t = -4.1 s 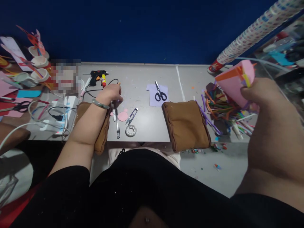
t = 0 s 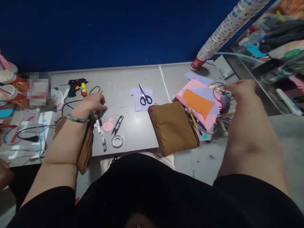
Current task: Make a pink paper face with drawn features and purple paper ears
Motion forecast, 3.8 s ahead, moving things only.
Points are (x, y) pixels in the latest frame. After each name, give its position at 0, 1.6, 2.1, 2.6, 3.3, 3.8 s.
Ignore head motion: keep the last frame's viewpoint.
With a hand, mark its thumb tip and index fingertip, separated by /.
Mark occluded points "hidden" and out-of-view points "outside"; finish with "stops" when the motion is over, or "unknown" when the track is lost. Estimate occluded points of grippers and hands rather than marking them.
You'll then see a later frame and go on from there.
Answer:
bunch of white headbands: hidden hidden (221, 142) (266, 139) (150, 112) (130, 109)
left hand: (105, 108)/(103, 104) (107, 96)/(107, 96) (109, 98)/(108, 98) (109, 98)/(108, 98) (127, 108)/(133, 109) (128, 95)/(129, 102)

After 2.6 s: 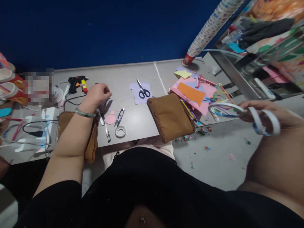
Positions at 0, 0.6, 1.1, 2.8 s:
bunch of white headbands: (249, 117) (153, 96) (135, 96) (246, 19)
left hand: (109, 94)/(109, 94) (131, 97)/(134, 100) (130, 85)/(130, 94) (130, 100)/(129, 98)
right hand: (232, 106)/(239, 109) (155, 107)/(148, 104) (137, 92)/(133, 79) unknown

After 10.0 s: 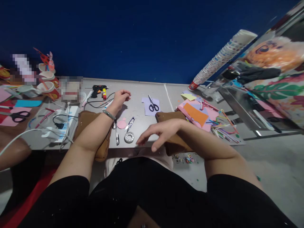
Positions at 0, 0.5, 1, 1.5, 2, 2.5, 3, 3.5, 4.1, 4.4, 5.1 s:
purple thread snips: (130, 124) (130, 124) (130, 124) (130, 124) (130, 124) (130, 124) (132, 121) (137, 128) (142, 130) stops
pink paper circle: (122, 124) (122, 124) (122, 124) (122, 124) (122, 124) (122, 124) (122, 124) (122, 124) (122, 124) (122, 124) (126, 116)
left hand: (129, 97)/(129, 94) (129, 97)/(128, 94) (130, 98)/(130, 96) (130, 102)/(131, 99) (125, 104)/(126, 102) (125, 105)/(126, 104) (112, 94)/(115, 93) (122, 127)/(129, 119) (123, 122)/(127, 115) (124, 120)/(127, 114) (124, 116)/(127, 115)
right hand: (153, 153)/(138, 146) (158, 83)/(156, 87) (145, 92)/(146, 88) (141, 113)/(136, 109) (141, 106)/(139, 102) (135, 122)/(129, 119) (135, 119)/(135, 122) (140, 127)/(142, 128) (146, 132)/(148, 130) (147, 131)/(148, 130) (147, 129)/(147, 129)

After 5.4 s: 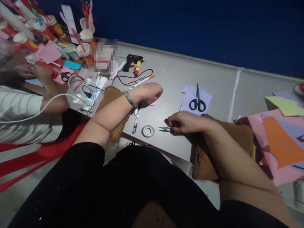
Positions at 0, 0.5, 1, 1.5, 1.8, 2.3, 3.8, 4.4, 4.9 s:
pink paper circle: (153, 103) (155, 100) (163, 97) (162, 100) stops
yellow glue stick: (138, 68) (138, 68) (138, 68) (138, 66) (138, 65) (171, 60) (191, 92) stops
red glue stick cap: (136, 73) (136, 73) (136, 73) hidden hidden hidden hidden (175, 90) (161, 81)
left hand: (150, 99)/(156, 100) (153, 102)/(154, 102) (158, 102)/(169, 92) (135, 69)/(140, 69) (138, 71)/(136, 70) (163, 70)/(162, 70) (186, 90)/(176, 89) (191, 80)/(172, 94) (161, 85)/(161, 86)
right hand: (175, 130)/(173, 130) (174, 129)/(173, 130) (168, 129)/(172, 128) (168, 128)/(172, 127) (168, 128)/(171, 126) (173, 97)/(178, 92) (183, 92)/(188, 89) (182, 95)/(188, 93) (185, 93)/(185, 91)

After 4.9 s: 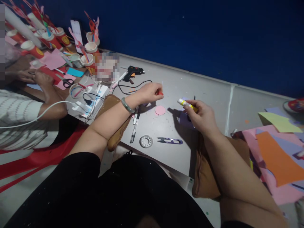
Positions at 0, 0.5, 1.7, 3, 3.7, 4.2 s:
pink paper circle: (160, 110) (160, 110) (163, 107) (157, 77) (157, 77) (161, 88)
yellow glue stick: (188, 105) (193, 106) (191, 105) (176, 104) (164, 113) (173, 122)
red glue stick cap: (160, 92) hidden (145, 96) (145, 96) (145, 96) hidden
left hand: (160, 96)/(160, 96) (145, 100)/(150, 98) (157, 108)/(162, 104) (155, 83)/(158, 81) (155, 82)/(159, 82) (160, 94)/(162, 92)
right hand: (183, 105)/(183, 103) (189, 108)/(191, 108) (179, 111)/(181, 108) (172, 107)/(165, 101) (160, 116)/(154, 107) (171, 126)/(162, 112)

